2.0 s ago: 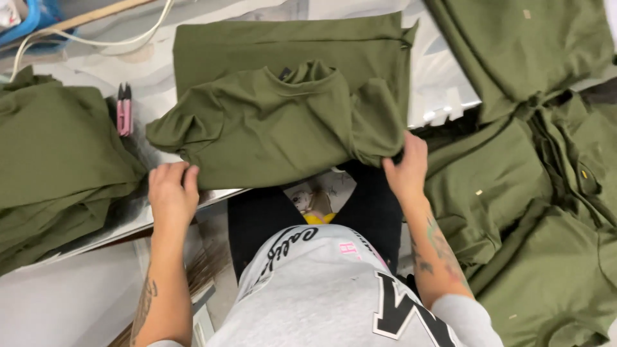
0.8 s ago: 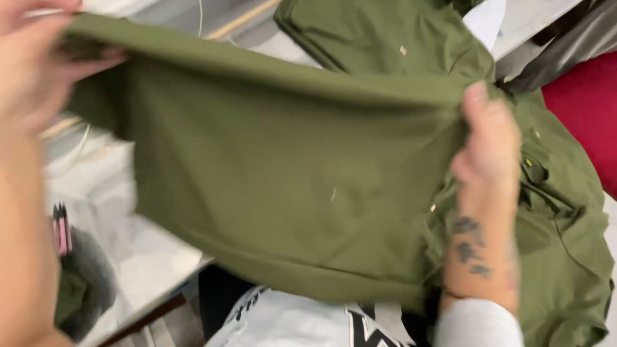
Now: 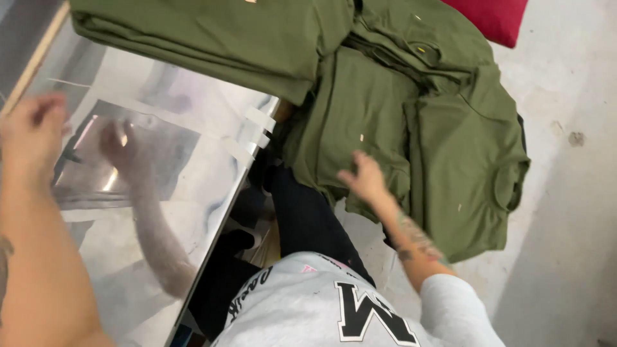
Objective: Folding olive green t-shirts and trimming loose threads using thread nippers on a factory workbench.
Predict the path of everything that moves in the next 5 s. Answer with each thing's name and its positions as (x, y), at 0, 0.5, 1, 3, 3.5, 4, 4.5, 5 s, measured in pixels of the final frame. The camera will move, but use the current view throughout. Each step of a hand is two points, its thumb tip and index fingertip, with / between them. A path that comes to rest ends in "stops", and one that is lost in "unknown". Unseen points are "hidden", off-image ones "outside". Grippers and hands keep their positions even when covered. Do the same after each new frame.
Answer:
olive green t-shirt: (359, 130) (356, 132) (359, 135) (4, 68) (145, 237) (153, 224) (153, 230) (139, 243)
pink thread nippers: outside outside outside outside outside outside (44, 290) (79, 252)
left hand: (57, 106)/(61, 97) (93, 257)/(100, 243) (160, 283)/(168, 261) outside outside outside (45, 302)/(13, 288) (88, 241)/(59, 228)
right hand: (340, 174)/(354, 153) (328, 163)/(331, 162) (338, 154)/(337, 161) (214, 59)/(199, 46) (116, 187)/(103, 170) (106, 162)/(101, 151) (86, 168)/(95, 148) (104, 205)/(81, 180)

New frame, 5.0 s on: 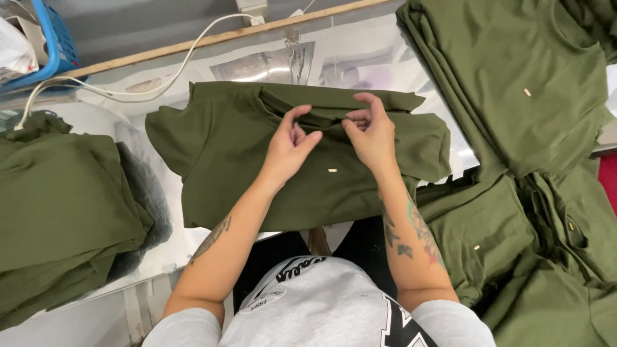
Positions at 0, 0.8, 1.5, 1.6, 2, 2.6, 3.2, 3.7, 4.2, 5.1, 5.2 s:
pink thread nippers: (293, 133) (309, 137) (313, 145) (310, 144) (330, 159) (331, 156) (339, 171) (327, 163) (319, 157) (295, 158) (292, 153)
left hand: (317, 135)/(308, 111) (326, 141)/(330, 141) (329, 149)/(331, 150) (330, 149)/(330, 144) (334, 159)/(339, 155) (337, 166)/(341, 143) (331, 172)/(343, 162) (334, 171)/(341, 148) (334, 160)/(336, 148) (313, 153)/(315, 148) (311, 149)/(313, 145)
right hand: (346, 124)/(356, 99) (352, 153)/(354, 131) (358, 153)/(353, 140) (359, 154)/(354, 144) (342, 166)/(347, 151) (346, 167)/(346, 160) (341, 173)/(344, 164) (343, 171)/(345, 161) (354, 169)/(353, 145) (354, 148)/(342, 141) (351, 149)/(341, 142)

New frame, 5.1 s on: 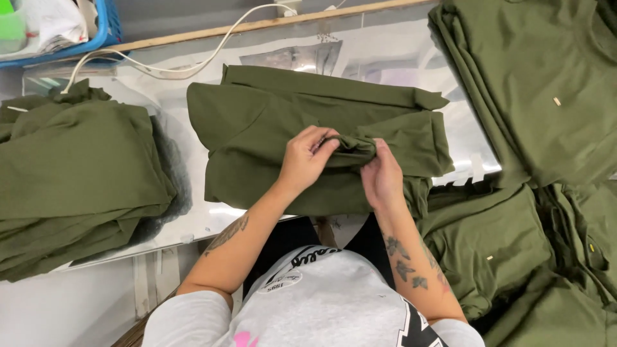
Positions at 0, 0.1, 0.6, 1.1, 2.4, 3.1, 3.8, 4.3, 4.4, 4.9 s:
pink thread nippers: (319, 144) (317, 138) (321, 148) (354, 181) (346, 157) (345, 161) (338, 154) (326, 160) (328, 170) (312, 158)
left hand: (336, 143)/(338, 138) (334, 139)/(337, 135) (340, 151)/(342, 141) (360, 182)/(361, 179) (343, 161)/(350, 147) (342, 166)/(347, 151) (337, 160)/(341, 147) (332, 164)/(336, 148) (336, 164)/(343, 152) (336, 156)/(340, 159)
right hand: (375, 144)/(364, 135) (372, 143)/(363, 136) (348, 153)/(351, 144) (349, 152)/(352, 147) (350, 159)/(351, 153) (355, 158)/(357, 150) (352, 161)/(373, 141) (353, 161)/(360, 147) stops

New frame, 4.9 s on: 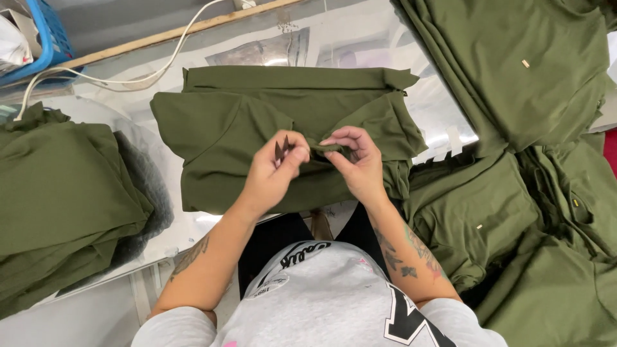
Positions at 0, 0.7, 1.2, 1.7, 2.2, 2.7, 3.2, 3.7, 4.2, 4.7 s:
pink thread nippers: (281, 154) (302, 154) (301, 152) (303, 155) (304, 174) (296, 165) (311, 172) (303, 161) (304, 154) (307, 153)
left hand: (306, 149)/(310, 152) (307, 158)/(313, 136) (311, 160)/(321, 146) (310, 162)/(323, 150) (306, 163)/(314, 149) (311, 164)/(310, 162) (308, 167)/(315, 149) (315, 166)/(309, 148) (311, 159)/(319, 144) (306, 156)/(314, 142)
right hand: (325, 153)/(333, 134) (320, 155)/(321, 149) (319, 159)/(322, 155) (318, 160)/(321, 157) (315, 160)/(317, 154) (314, 153)/(319, 149) (315, 154)/(320, 150) (320, 151)/(322, 147) (318, 157)/(321, 152) (318, 157)/(320, 152)

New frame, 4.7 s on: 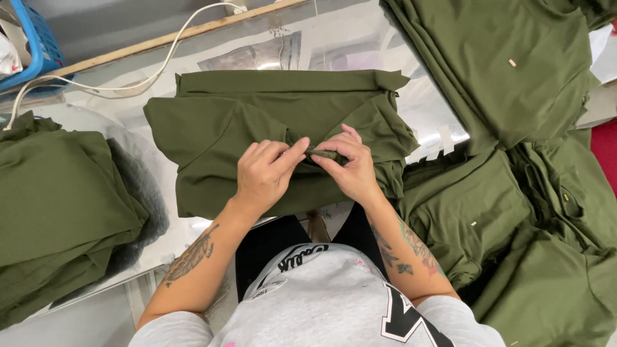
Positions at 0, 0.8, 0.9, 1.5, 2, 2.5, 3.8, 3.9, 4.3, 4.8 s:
pink thread nippers: (302, 154) (305, 181) (310, 189) (316, 193) (302, 169) (286, 155) (299, 163) (302, 163) (290, 157) (311, 151)
left hand: (301, 157)/(308, 143) (310, 160)/(314, 157) (324, 180)/(326, 178) (331, 190)/(330, 187) (309, 159)/(313, 157) (300, 149)/(302, 149) (308, 154)/(312, 151) (306, 154)/(310, 153) (314, 159)/(309, 153) (313, 159)/(308, 146)
right hand: (312, 158)/(315, 153) (315, 154)/(315, 151) (314, 153)/(316, 149) (313, 151)/(318, 149) (322, 148)/(319, 148) (316, 148)/(318, 143) stops

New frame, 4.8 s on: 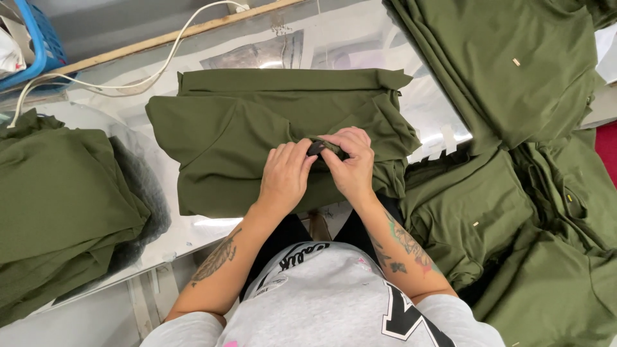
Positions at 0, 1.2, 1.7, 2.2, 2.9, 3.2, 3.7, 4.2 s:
pink thread nippers: (313, 149) (314, 149) (309, 148) (309, 148) (312, 147) (312, 147) (300, 151) (297, 150)
left hand: (315, 157)/(310, 145) (314, 157)/(311, 142) (310, 154)/(313, 140) (312, 156)/(308, 141) (315, 155)/(310, 140) (313, 155)/(310, 140) (311, 148)/(309, 136) (311, 142)/(312, 134)

